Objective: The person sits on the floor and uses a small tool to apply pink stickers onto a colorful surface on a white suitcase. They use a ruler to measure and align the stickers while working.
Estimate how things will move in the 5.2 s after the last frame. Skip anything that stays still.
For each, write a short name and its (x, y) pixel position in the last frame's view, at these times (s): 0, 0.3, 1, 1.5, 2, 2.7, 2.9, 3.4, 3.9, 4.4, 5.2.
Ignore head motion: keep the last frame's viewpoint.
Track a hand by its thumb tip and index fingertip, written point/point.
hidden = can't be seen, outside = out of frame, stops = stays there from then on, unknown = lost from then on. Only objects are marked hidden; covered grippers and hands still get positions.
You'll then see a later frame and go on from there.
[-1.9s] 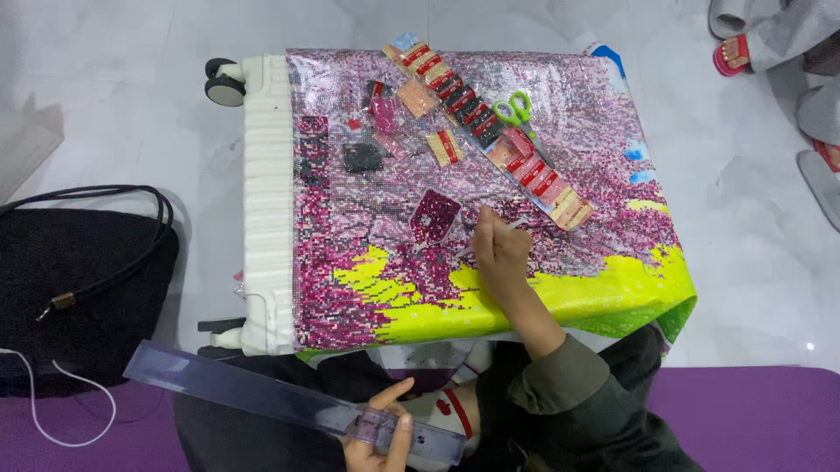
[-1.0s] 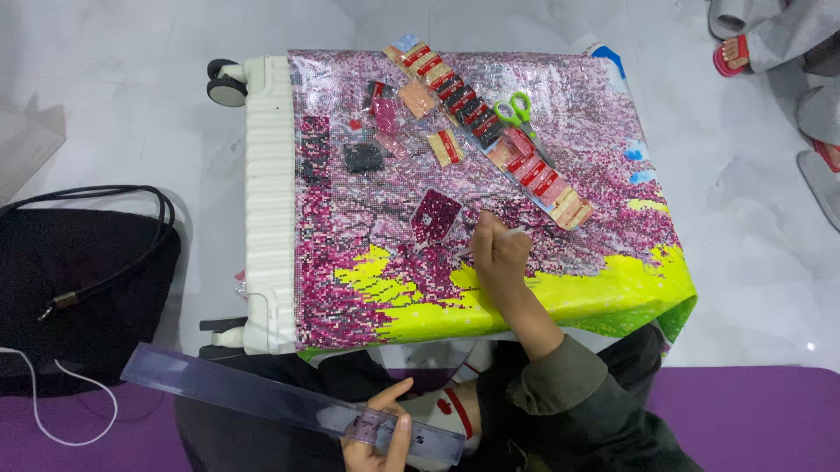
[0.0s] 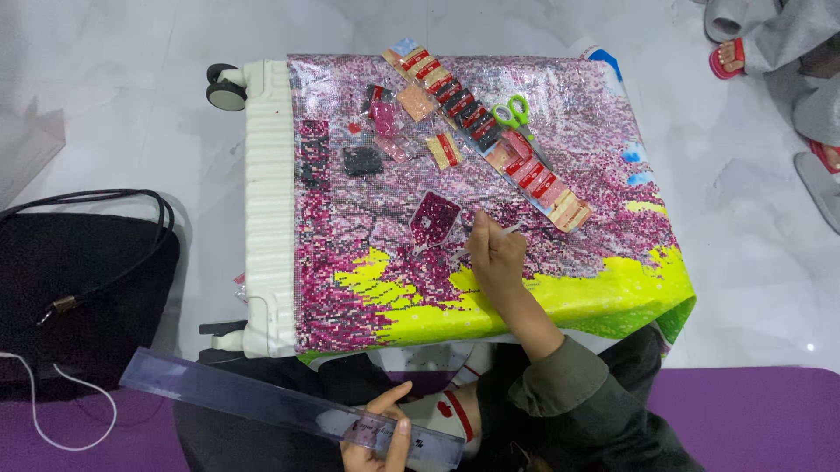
clear blue plastic ruler: (293, 409) (292, 409) (292, 407) (293, 407) (289, 410) (256, 281) (301, 235) (308, 232) (306, 229) (250, 258) outside
thin translucent applicator pen: (492, 240) (491, 242) (491, 240) (490, 241) (490, 243) (499, 262) (499, 258) (500, 253) (498, 257) (502, 259) (543, 307)
left hand: (402, 413)/(406, 386) (401, 414)/(406, 387) (403, 415)/(404, 386) (402, 416)/(405, 387) (399, 416)/(403, 388) (406, 269)/(412, 250) (424, 248)/(426, 227) (422, 249)/(427, 227) (419, 248)/(426, 226) (401, 254)/(405, 228) (224, 447)/(233, 431)
right hand: (476, 220)/(472, 254) (475, 221)/(474, 253) (475, 222)/(474, 256) (472, 223)/(472, 256) (472, 226)/(472, 260) (475, 232)/(486, 272) (481, 227)/(484, 271) (482, 225)/(480, 268) (480, 226)/(478, 269) (481, 228)/(478, 269) (522, 273)/(484, 245)

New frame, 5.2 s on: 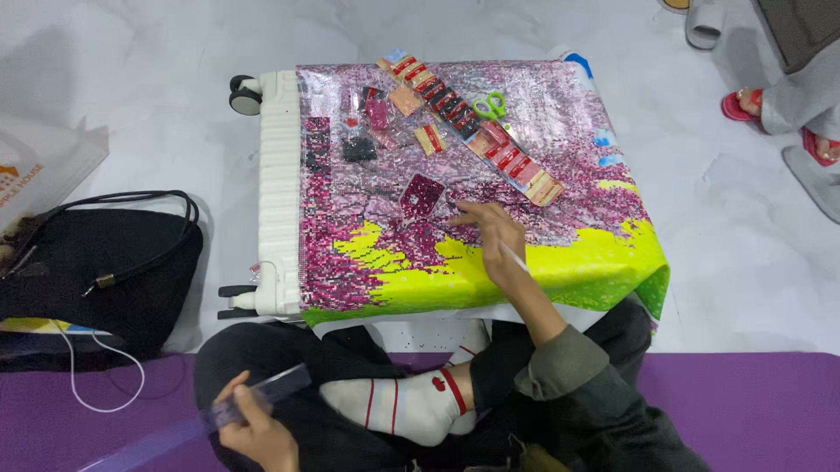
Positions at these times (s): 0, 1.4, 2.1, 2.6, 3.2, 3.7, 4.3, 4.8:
clear blue plastic ruler: (194, 427) (189, 407) (192, 404) (194, 398) (192, 403) stops
thin translucent applicator pen: (509, 253) (459, 192) (464, 157) (431, 175) (440, 173) (430, 176) (431, 178) (464, 160)
left hand: (239, 388)/(247, 376) (229, 373)/(238, 366) stops
right hand: (487, 221)/(459, 205) (410, 173)/(413, 165) (432, 146)/(425, 164) (411, 165)/(429, 192) (424, 154)/(430, 185) (410, 166)/(430, 192) (409, 170)/(426, 194) (441, 148)/(446, 180)

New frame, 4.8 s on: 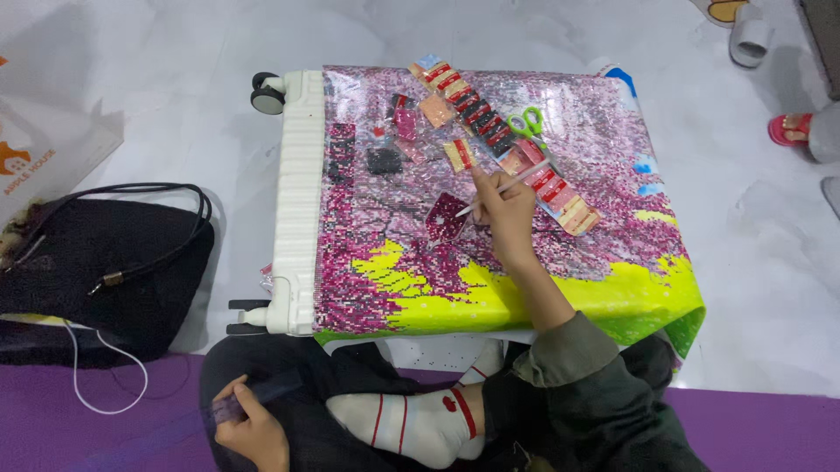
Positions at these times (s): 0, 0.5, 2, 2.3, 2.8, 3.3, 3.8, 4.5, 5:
clear blue plastic ruler: (192, 421) (198, 427) (322, 181) (318, 183) (312, 186) (334, 186) (341, 186) (355, 192) (345, 192)
thin translucent applicator pen: (501, 187) (548, 216) (486, 260) (492, 245) (498, 244) (497, 244) (498, 244) (499, 238) (503, 236)
left hand: (236, 387)/(245, 380) (238, 384)/(246, 368) (434, 245)/(445, 250) (432, 248)/(442, 249) (431, 250)/(440, 250) (445, 247)/(452, 246) (448, 248)/(453, 245) stops
right hand: (477, 173)/(479, 208) (526, 193)/(508, 225) (461, 242)/(477, 269) (471, 231)/(476, 261) (475, 228)/(475, 260) (471, 231)/(477, 260) (470, 233)/(478, 261) (470, 228)/(482, 255) (477, 225)/(483, 256)

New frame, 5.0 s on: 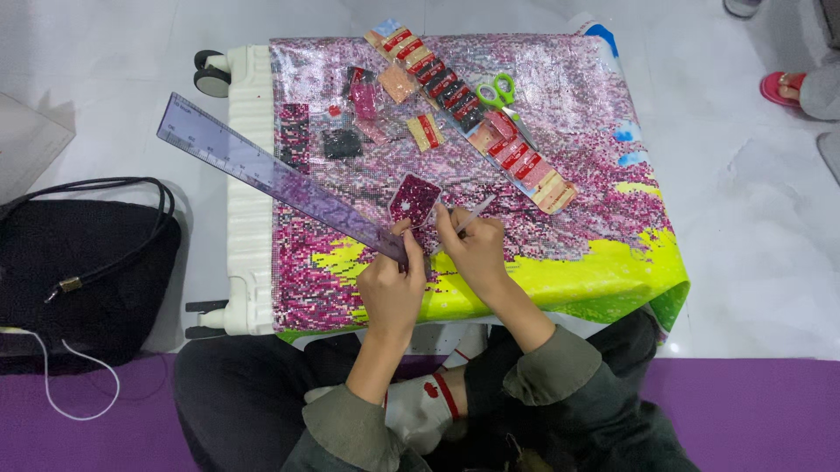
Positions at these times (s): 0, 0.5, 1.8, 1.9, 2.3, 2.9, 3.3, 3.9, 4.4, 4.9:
clear blue plastic ruler: (286, 184) (174, 304) (159, 428) stops
thin translucent applicator pen: (467, 220) (461, 230) (460, 228) (458, 229) (454, 232) (451, 230) (457, 233) (440, 246) (452, 242) (450, 244)
left hand: (405, 237)/(410, 227) (363, 282)/(366, 267) (224, 392)/(240, 386) stops
right hand: (439, 210)/(447, 243) (434, 218)/(454, 250) (433, 215)/(436, 239) (431, 216)/(443, 246) (429, 215)/(450, 250) (427, 216)/(445, 250) (433, 218)/(451, 252) (419, 228)/(437, 254) (425, 234)/(428, 224) (422, 254)/(430, 248)

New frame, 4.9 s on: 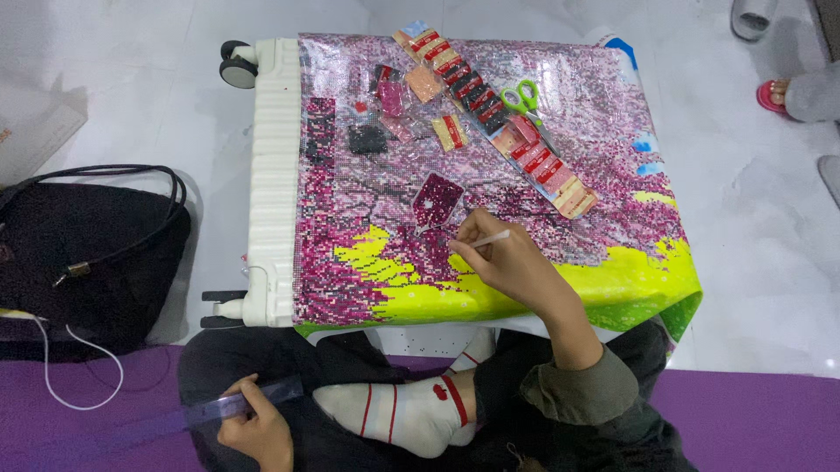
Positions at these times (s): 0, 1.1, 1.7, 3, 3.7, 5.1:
clear blue plastic ruler: (176, 420) (174, 423) (174, 417) (179, 419) (239, 439) (240, 369)
thin translucent applicator pen: (480, 243) (497, 228) (488, 238) (496, 242) (483, 244) (578, 315)
left hand: (240, 384)/(254, 379) (241, 385)/(256, 380) (242, 384)/(257, 379) (242, 383)/(256, 379) (290, 375)/(300, 366) (378, 308)/(393, 295)
right hand: (452, 251)/(460, 246) (464, 233)/(480, 239) (467, 228)/(474, 257) (477, 229)/(476, 257) (461, 236)/(472, 259) (561, 272)/(553, 259)

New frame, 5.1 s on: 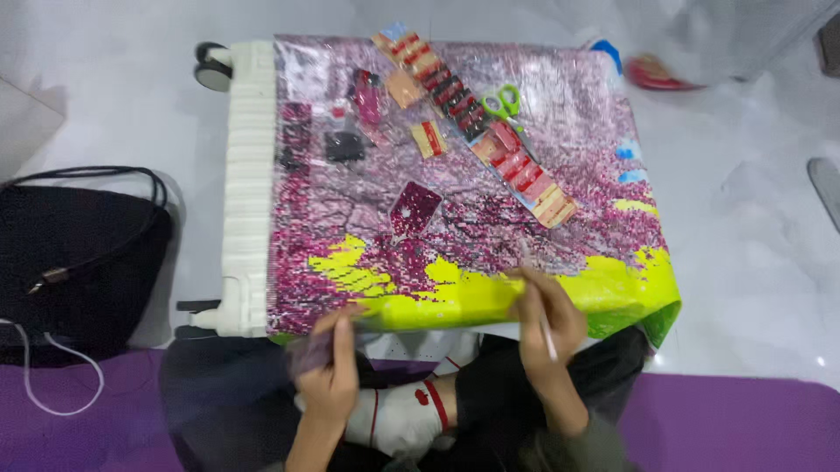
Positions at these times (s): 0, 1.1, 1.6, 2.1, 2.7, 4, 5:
clear blue plastic ruler: (197, 391) outside (289, 455) (228, 458) (172, 407) (195, 384) (262, 367)
thin translucent applicator pen: (546, 330) hidden hidden (446, 307) (434, 198) (430, 199) (486, 222)
left hand: (344, 324)/(360, 310) (290, 471)/(312, 452) (316, 428)/(334, 420) (299, 418)/(323, 412) (308, 376)/(330, 394) (322, 367)/(347, 380) (398, 394)/(387, 390)

